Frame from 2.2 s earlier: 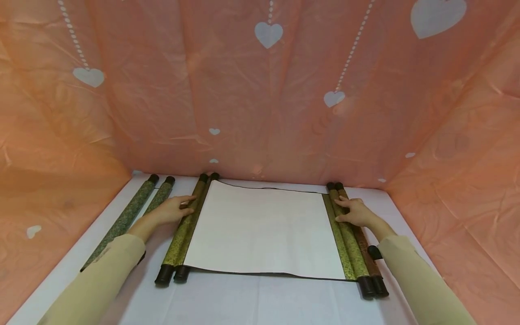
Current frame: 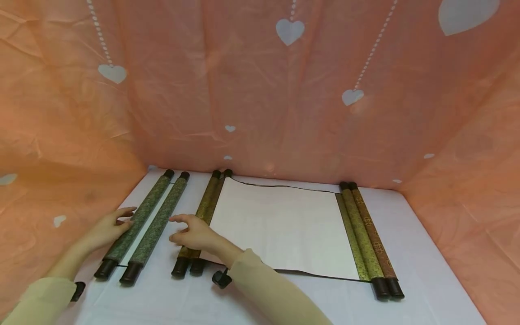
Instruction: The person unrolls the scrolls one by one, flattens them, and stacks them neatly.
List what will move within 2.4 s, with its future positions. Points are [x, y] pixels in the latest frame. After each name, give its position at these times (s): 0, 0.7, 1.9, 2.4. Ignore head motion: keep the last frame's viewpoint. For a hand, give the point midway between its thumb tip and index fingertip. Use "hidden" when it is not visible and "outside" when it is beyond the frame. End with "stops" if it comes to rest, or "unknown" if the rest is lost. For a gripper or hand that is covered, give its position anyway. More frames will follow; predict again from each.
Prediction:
dark green brocade scroll: hidden [152, 223] [183, 209] [243, 211]

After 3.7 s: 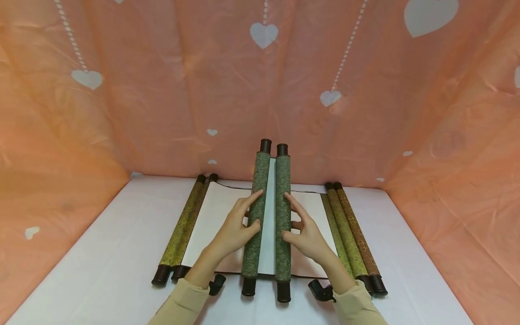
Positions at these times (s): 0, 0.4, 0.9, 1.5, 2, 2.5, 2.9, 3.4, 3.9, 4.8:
left hand: [258, 206] [260, 209] [255, 206] [252, 205] [243, 202] [242, 203] [237, 202] [228, 199] [226, 197] [220, 196]
right hand: [280, 212] [278, 215] [281, 213] [284, 210] [294, 207] [295, 207] [300, 206] [309, 204] [308, 204] [317, 200]

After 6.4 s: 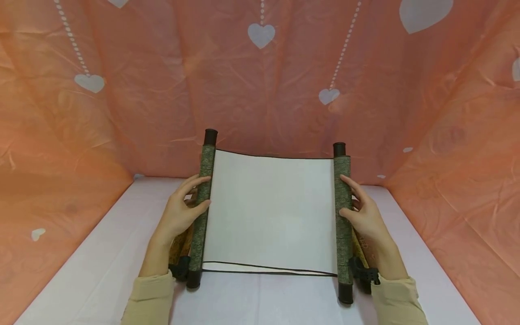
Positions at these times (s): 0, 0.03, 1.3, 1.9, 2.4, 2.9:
left hand: [207, 190] [206, 190] [200, 191] [202, 193] [182, 190] [176, 193]
right hand: [338, 192] [339, 192] [350, 192] [351, 190] [355, 190] [343, 188]

